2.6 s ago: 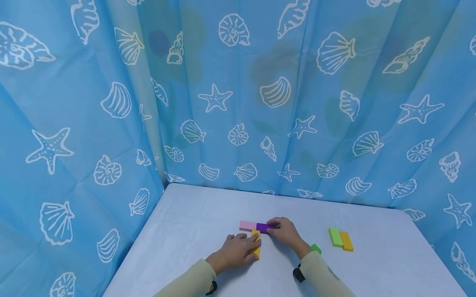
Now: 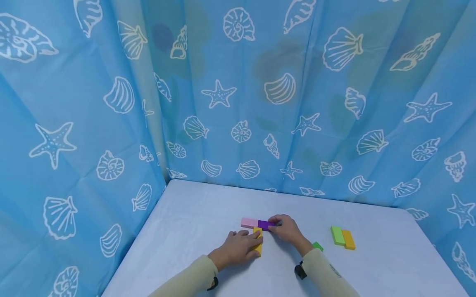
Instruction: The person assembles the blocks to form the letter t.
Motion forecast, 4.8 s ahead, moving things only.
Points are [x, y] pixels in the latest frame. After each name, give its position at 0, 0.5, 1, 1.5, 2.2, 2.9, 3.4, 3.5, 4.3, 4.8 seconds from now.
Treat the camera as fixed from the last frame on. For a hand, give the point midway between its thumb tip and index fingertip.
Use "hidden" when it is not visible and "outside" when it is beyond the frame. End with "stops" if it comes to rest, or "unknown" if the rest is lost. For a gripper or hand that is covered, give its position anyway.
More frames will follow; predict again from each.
right hand: [271, 222] [271, 221] [262, 216] [257, 219] [261, 216] [270, 221] [269, 222] [268, 220] [256, 218] [257, 217]

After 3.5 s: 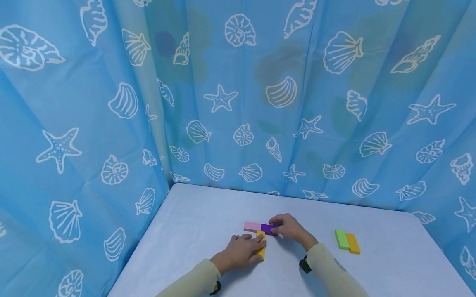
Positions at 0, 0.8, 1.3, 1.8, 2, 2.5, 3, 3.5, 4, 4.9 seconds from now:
right hand: [271, 224] [259, 222] [259, 220] [268, 220] [275, 220] [293, 221] [311, 224] [326, 224] [330, 222] [329, 227]

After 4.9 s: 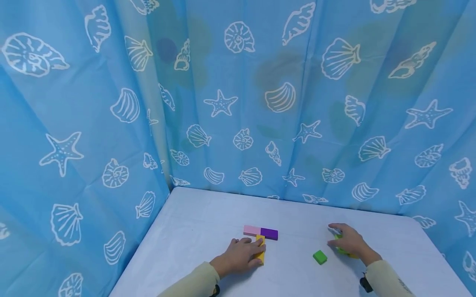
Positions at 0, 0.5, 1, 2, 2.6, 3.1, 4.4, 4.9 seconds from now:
lime green rectangular block: [340, 244] [340, 244] [341, 242] [319, 230] [308, 225] stops
right hand: [328, 230] [339, 235] [335, 236] [317, 225] [309, 220] [311, 218] [311, 219] [307, 218]

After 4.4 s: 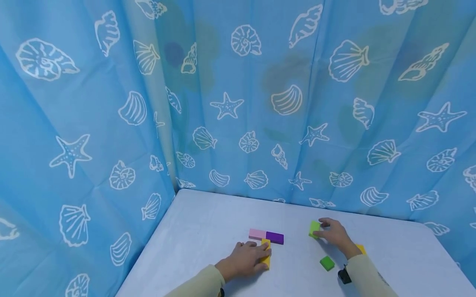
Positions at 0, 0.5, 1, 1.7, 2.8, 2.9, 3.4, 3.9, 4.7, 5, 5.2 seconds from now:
lime green rectangular block: [315, 229] [312, 228] [313, 228] [306, 225] [293, 222] [291, 222] [285, 221] [283, 221] [276, 221] stops
right hand: [317, 224] [314, 223] [316, 222] [310, 220] [296, 217] [295, 217] [289, 217] [286, 216] [279, 216] stops

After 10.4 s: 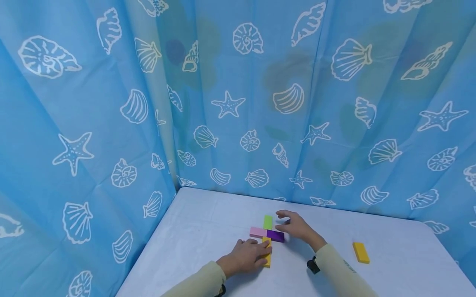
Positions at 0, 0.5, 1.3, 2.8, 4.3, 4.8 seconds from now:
right hand: [277, 218] [291, 221] [314, 222] [359, 231] [330, 249] [322, 256]

